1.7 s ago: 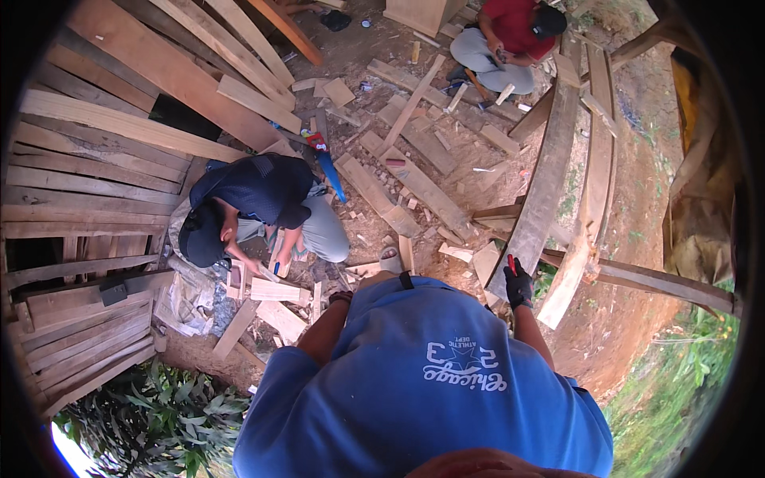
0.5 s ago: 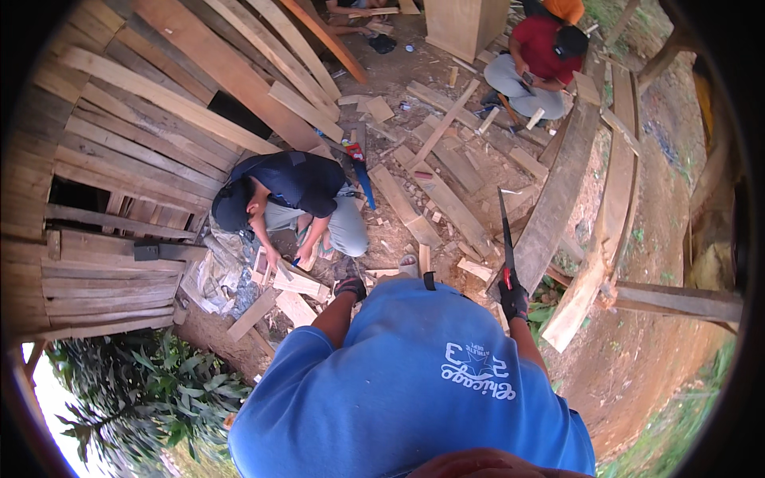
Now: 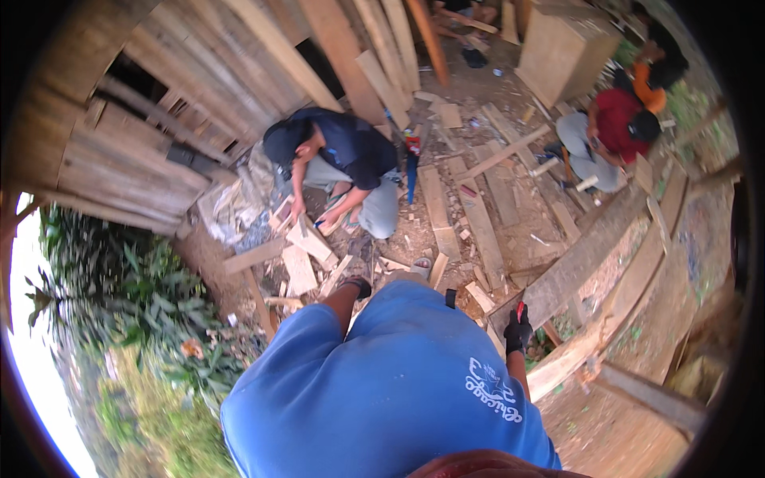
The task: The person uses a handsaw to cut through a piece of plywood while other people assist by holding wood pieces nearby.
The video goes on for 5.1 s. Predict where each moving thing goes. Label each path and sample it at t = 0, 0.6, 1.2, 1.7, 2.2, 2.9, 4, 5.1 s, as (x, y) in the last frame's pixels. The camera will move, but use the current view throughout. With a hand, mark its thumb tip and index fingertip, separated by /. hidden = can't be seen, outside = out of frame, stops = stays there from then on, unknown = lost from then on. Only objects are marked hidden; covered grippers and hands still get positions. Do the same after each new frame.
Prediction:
handsaw with red handle: (521, 311) (532, 293) (527, 318) (485, 387) (403, 407) (421, 400) hidden (462, 364)
left hand: (360, 295)/(361, 293) (378, 312)/(377, 312) (377, 297)/(376, 294) (405, 254)/(403, 250) (462, 274)/(462, 267) (402, 236)/(396, 226) (560, 303)/(577, 293) (565, 300)/(579, 291)
right hand: (512, 311)/(526, 303) (523, 311)/(532, 305) (515, 341)/(511, 343) (463, 419)/(469, 415) (398, 408)/(393, 409) (426, 406)/(425, 405) (455, 374)/(451, 376) (479, 338)/(479, 338)

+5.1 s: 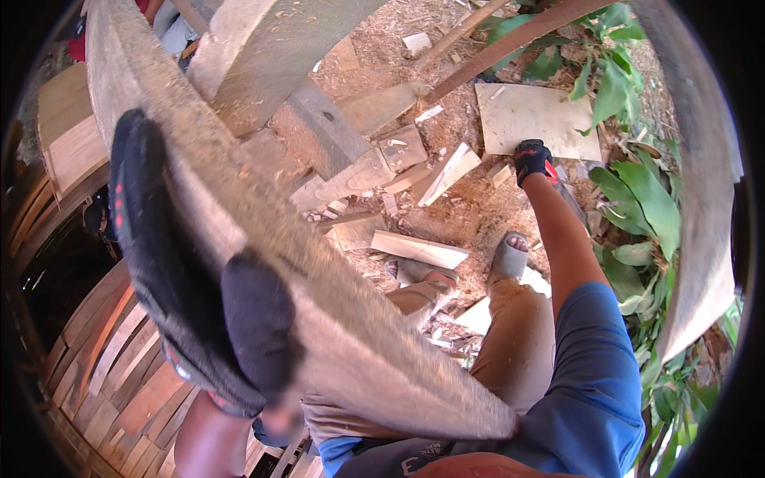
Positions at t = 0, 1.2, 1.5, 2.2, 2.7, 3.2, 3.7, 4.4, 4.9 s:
light rectangular plywood sheet: (538, 121) hidden hidden (435, 222) (438, 246) (441, 346) (442, 309) (433, 351) (422, 352)
left hand: (219, 266)/(143, 135) (404, 437)/(425, 396) outside (333, 269)/(332, 257) (307, 290)/(289, 274) (400, 316)/(282, 277) (460, 129)/(309, 114) (449, 148)/(296, 133) (449, 150)/(303, 136)

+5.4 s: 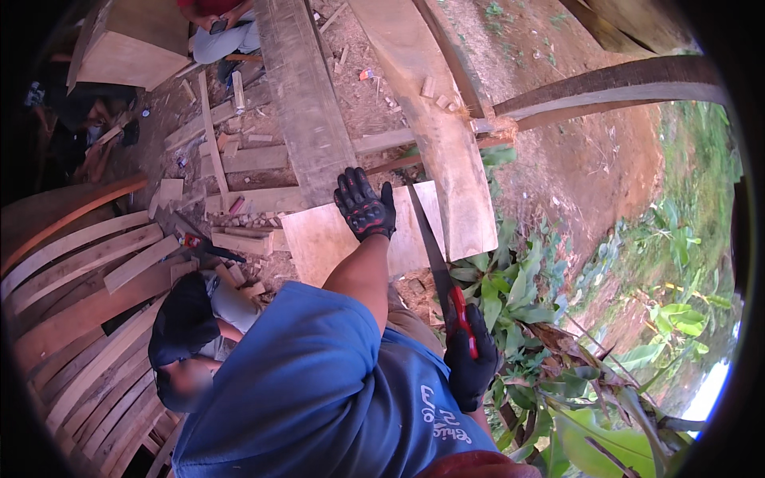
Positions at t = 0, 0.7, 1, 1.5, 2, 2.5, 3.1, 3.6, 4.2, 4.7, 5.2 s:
handsaw with red handle: (441, 272) (454, 248) (448, 256) (436, 283) (449, 266) (439, 234) (434, 226) (426, 228) (430, 227) (439, 210) (431, 222)
right hand: (454, 332)/(467, 310) (479, 307)/(488, 284) (479, 317)/(489, 293) (446, 347)/(460, 321) (478, 329)/(487, 307) (455, 275)/(463, 254) (460, 274)/(465, 254) (437, 274)/(447, 250) (448, 276)/(457, 255) (461, 249)/(471, 230) (449, 268)/(455, 248)

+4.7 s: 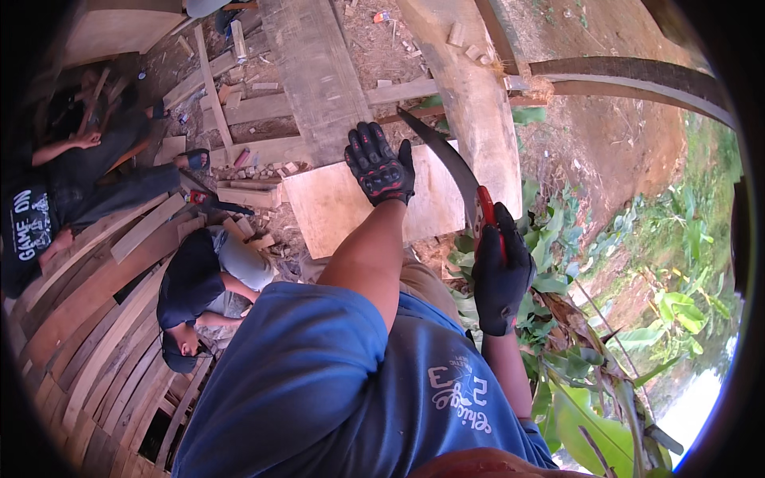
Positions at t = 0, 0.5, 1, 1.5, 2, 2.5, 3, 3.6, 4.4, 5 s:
handsaw with red handle: (466, 182) (456, 193) (451, 192) (440, 151) (434, 145) (430, 140) (428, 139) (422, 119) (436, 141) (440, 161)
left hand: (406, 143)/(372, 124) (403, 145)/(368, 126) (404, 145)/(370, 124) (408, 149)/(374, 127) (406, 143)/(371, 123) (409, 142)/(374, 123) (417, 154)/(412, 140) (420, 159)/(410, 151) stops
right hand: (488, 229)/(500, 208) (473, 248)/(481, 225) (478, 238)/(485, 216) (463, 181)/(470, 165) (435, 163)/(444, 150) (451, 157)/(455, 147) (452, 159)/(457, 148) (435, 124)/(441, 120) (457, 160)/(460, 147) (461, 190)/(470, 168)

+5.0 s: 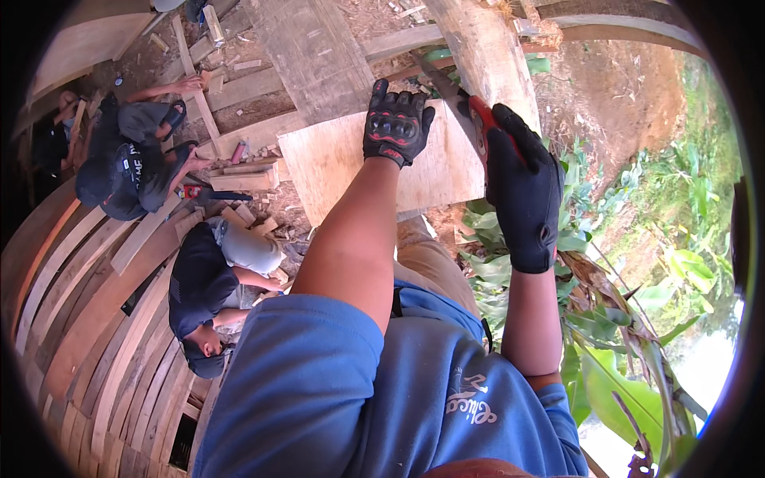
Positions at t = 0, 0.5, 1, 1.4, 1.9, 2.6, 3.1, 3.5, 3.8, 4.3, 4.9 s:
handsaw with red handle: (461, 105) (473, 143) (472, 142) (460, 120) (442, 103) (408, 76) (467, 103) (506, 213) (509, 236) (498, 212) (473, 161)
right hand: (490, 137)/(496, 111) (494, 202)/(503, 173) (494, 202)/(501, 176) (484, 159)/(488, 139) (460, 130)/(466, 115) (415, 67)/(411, 60) (499, 141)/(502, 115) (528, 296)/(541, 262) (524, 326)/(539, 296) (521, 285)/(529, 256) (489, 202)/(494, 179)

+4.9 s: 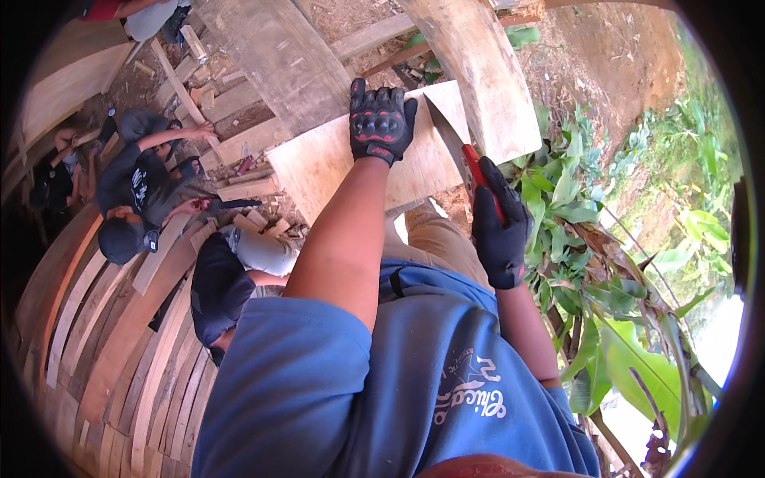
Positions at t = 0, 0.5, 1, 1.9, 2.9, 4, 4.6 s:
handsaw with red handle: (461, 151) (427, 96) (399, 70) (391, 63) (422, 120) (567, 252) (524, 261)
light rectangular plywood sheet: (368, 152) (369, 152) (375, 157) (376, 161) (450, 181) (362, 141) (384, 142)
left hand: (414, 102)/(398, 95) (415, 100)/(401, 95) (416, 101)/(401, 93) (416, 98)/(403, 86) (444, 124)/(427, 126) (339, 96)/(321, 96) (376, 104)/(356, 97)
right hand: (482, 191)/(485, 166) (447, 116)/(448, 101) (405, 64)/(412, 57) (394, 64)/(407, 66) (466, 110)/(461, 88) (598, 318)/(610, 285) (543, 321)/(550, 294)

